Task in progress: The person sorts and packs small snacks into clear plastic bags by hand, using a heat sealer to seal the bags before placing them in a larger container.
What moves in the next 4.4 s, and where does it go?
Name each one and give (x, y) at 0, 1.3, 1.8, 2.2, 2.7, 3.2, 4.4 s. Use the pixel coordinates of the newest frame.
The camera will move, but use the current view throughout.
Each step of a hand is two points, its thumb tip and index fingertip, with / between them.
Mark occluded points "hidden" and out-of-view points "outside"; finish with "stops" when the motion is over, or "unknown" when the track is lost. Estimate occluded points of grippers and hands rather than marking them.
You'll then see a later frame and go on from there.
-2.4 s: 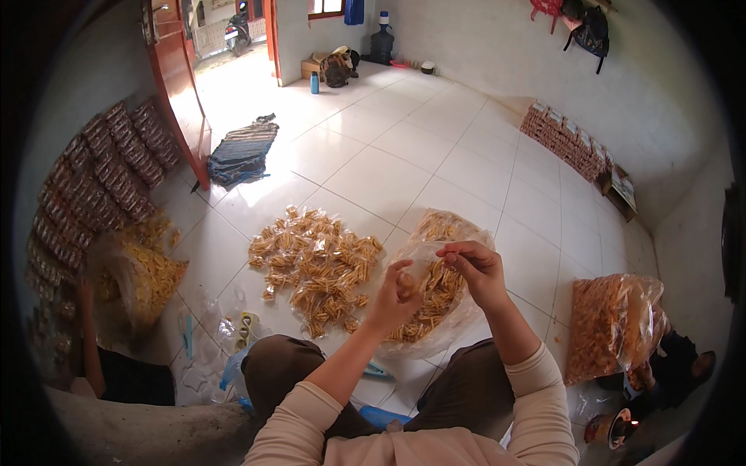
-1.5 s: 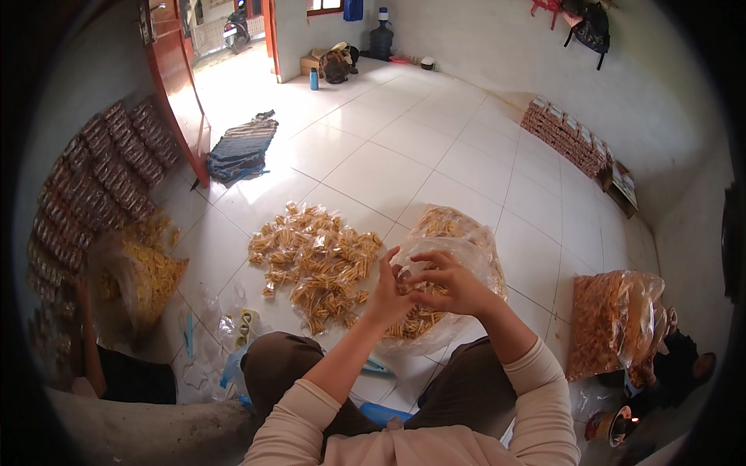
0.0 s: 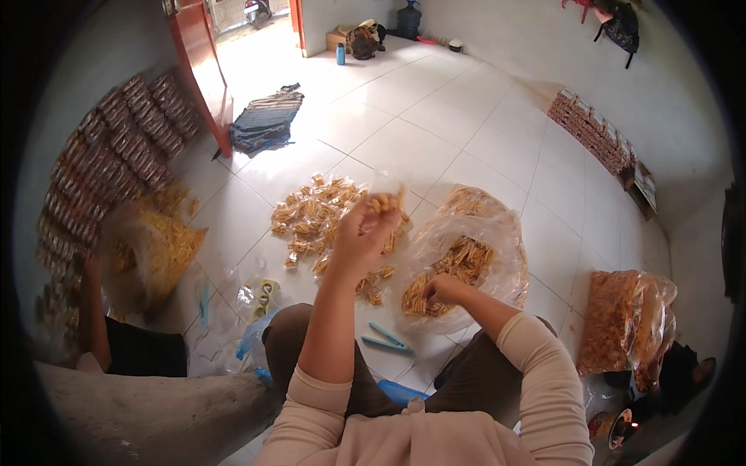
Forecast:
small clear packet of snack sticks: (385, 202) (323, 200) (359, 225) (391, 237) (398, 249) (402, 261) (402, 266)
teal heat sealer: (386, 339) (370, 321) (411, 186) (475, 217) (473, 232) (460, 244) (447, 243)
left hand: (398, 211)/(395, 204) (320, 201)/(329, 185) (347, 209)/(356, 196) (389, 217)/(399, 212) (400, 229)/(408, 223) (409, 242)/(415, 240) (412, 249)/(411, 249)
right hand: (426, 303)/(425, 297) (375, 332)/(378, 314) (412, 213)/(419, 179) (466, 242)/(471, 205) (456, 257)/(452, 237) (449, 261)/(443, 250) (444, 259)/(437, 257)

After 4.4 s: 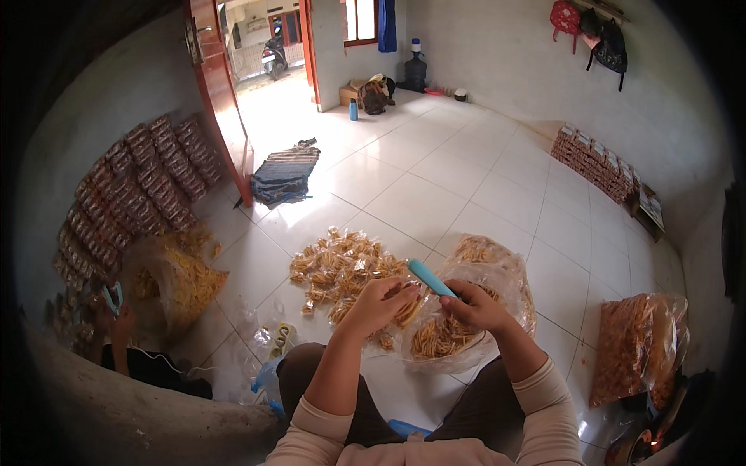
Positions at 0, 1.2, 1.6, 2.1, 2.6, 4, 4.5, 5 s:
teal heat sealer: (431, 280) (464, 262) (462, 265) (468, 274) (471, 276) (312, 294) (316, 313) (338, 324)
yellow power strip: (280, 340) (280, 340) (280, 340) (280, 340) (280, 340) (277, 341) (282, 351) (281, 359)
left hand: (415, 292)/(415, 292) (391, 268)/(365, 255) (439, 304)/(437, 288) (467, 326)/(448, 295) (465, 337)/(436, 301) (277, 326)/(272, 322) (293, 331)/(288, 331) (288, 333)/(287, 334)
right hand: (443, 300)/(438, 298) (478, 260)/(456, 268) (480, 259)/(450, 271) (472, 278)/(443, 279) (475, 277)/(451, 284) (321, 312)/(324, 307) (320, 326)/(322, 326) (338, 336)/(340, 339)

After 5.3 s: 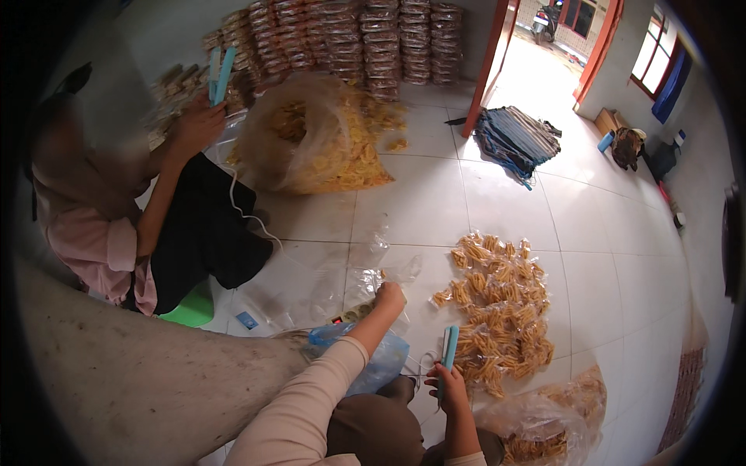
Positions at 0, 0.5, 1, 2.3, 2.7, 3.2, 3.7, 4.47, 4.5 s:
teal heat sealer: (449, 352) (448, 329) (426, 300) (541, 355) hidden hidden (634, 449) (441, 427) (437, 427)
yellow power strip: (359, 312) (359, 317) (358, 319) (380, 311) stops
left hand: (395, 294)/(393, 292) (400, 299)/(397, 299) (396, 305)/(392, 303) (483, 314)/(472, 309) (529, 446)/(542, 389) (567, 442)/(558, 443) (507, 423)/(495, 410) (497, 410)/(495, 388) (499, 410)/(497, 388)
right hand: (438, 366)/(436, 364) (441, 334)/(436, 335) (414, 312)/(411, 311) (527, 331)/(519, 331) (574, 426)/(578, 395) (627, 438)/(635, 407) (562, 402)/(565, 389) (420, 432)/(435, 426) (418, 434)/(433, 426)

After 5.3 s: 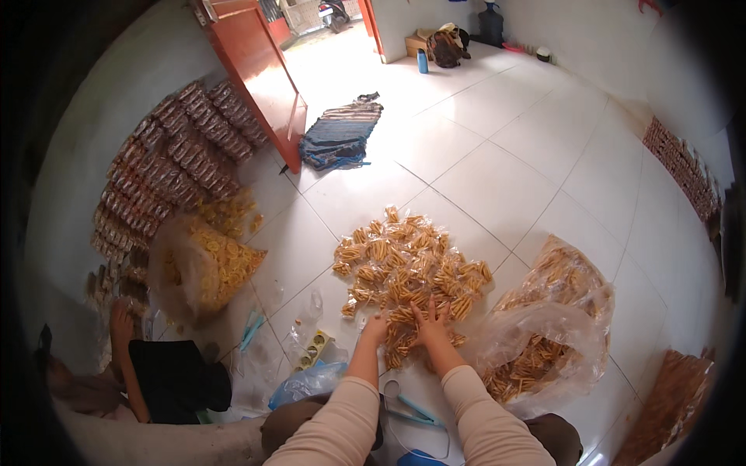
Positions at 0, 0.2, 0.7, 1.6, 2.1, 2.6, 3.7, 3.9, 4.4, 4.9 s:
handful of snack packets: (402, 332) (410, 328) (410, 325) (511, 364) hidden hidden hidden hidden hidden hidden
handful of snack packets: hidden hidden hidden hidden hidden (420, 338) (396, 313) (394, 311) (406, 304) (470, 357)
left hand: (389, 316)/(386, 317) (394, 323)/(389, 320) (383, 319)/(384, 319) (500, 317)/(495, 313) (466, 324)/(464, 326) (393, 334)/(392, 335) (377, 311)/(375, 312) (376, 307)/(380, 306) (388, 293)/(396, 288) (454, 337)/(463, 331)
right hand: (410, 347)/(413, 304) (414, 333)/(409, 300) (417, 332)/(412, 303) (501, 377)/(513, 353) (581, 334)/(585, 335) (421, 324)/(438, 304) (407, 329)/(401, 296) (403, 329)/(399, 299) (404, 321)/(417, 291) (434, 365)/(474, 352)

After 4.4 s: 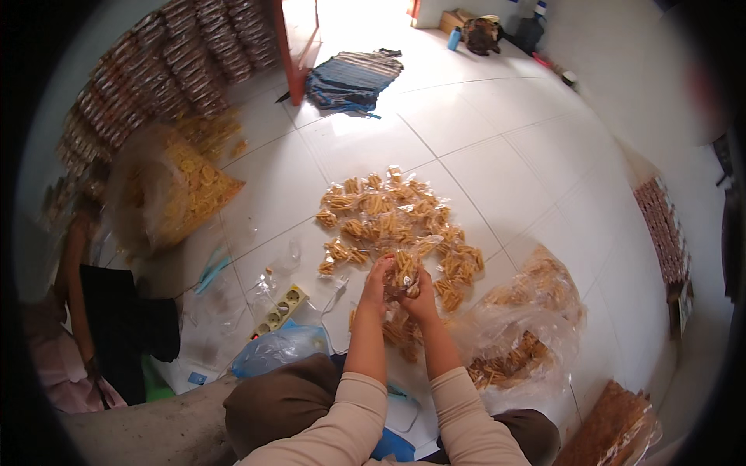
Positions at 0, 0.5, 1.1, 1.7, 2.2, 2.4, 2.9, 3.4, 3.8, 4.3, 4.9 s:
large clear plastic bag of snack packets: (515, 354) (515, 354) (515, 354) (511, 348) (579, 353) (562, 351) (535, 353) stops
handful of snack packets: (402, 276) (474, 346) (510, 348) hidden hidden hidden hidden hidden hidden hidden hidden
handful of snack packets: hidden hidden hidden hidden hidden hidden hidden (396, 323) (390, 323) (400, 332) (409, 312)
left hand: (388, 260)/(394, 256) (471, 324)/(476, 319) (506, 347)/(499, 331) (465, 343)/(461, 322) (555, 311)/(565, 301) (537, 315)/(544, 304) (509, 310)/(504, 283) (397, 335)/(384, 296) (394, 333)/(379, 298) (388, 325)/(384, 314) (396, 263)/(392, 256)
right hand: (395, 293)/(415, 265) (435, 347)/(474, 340) (494, 362)/(523, 353) (532, 374)/(523, 380) (636, 377)/(625, 384) (626, 376)/(631, 380) (383, 373)/(385, 348) (402, 333)/(399, 303) (401, 325)/(392, 309) (413, 339)/(414, 319) (409, 338)/(425, 320)

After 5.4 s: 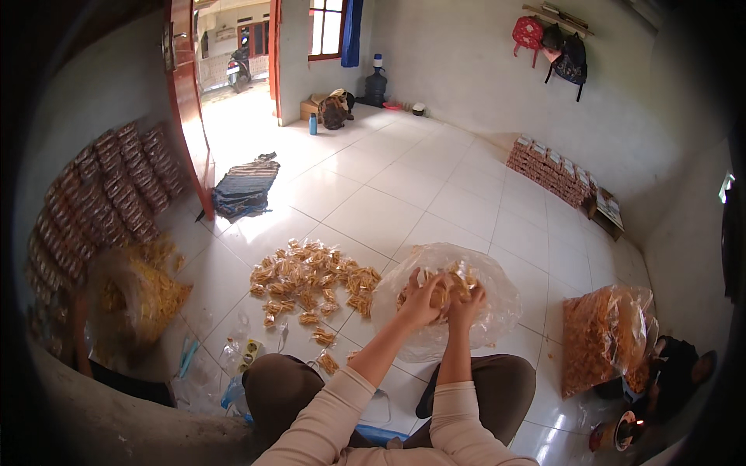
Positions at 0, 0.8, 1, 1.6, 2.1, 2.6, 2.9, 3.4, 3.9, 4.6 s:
handful of snack packets: hidden (354, 362) (347, 348) (345, 320) (340, 312) (347, 325) (336, 329) (430, 306) (446, 303) hidden
left hand: (440, 308)/(442, 276) (343, 358)/(327, 351) (341, 343)/(329, 339) (350, 332)/(327, 311) (354, 330)/(340, 310) (345, 335)/(339, 325) (330, 333)/(328, 329) (350, 275)/(344, 273) (437, 293)/(436, 283) (310, 329)/(309, 326)
right hand: (452, 287)/(474, 279) (355, 367)/(358, 354) (356, 364)/(359, 349) (349, 308)/(361, 280) (348, 319)/(345, 306) (357, 321)/(358, 312) (337, 316)/(336, 304) (445, 298)/(444, 288) (474, 299)/(484, 299) (401, 292)/(401, 293)

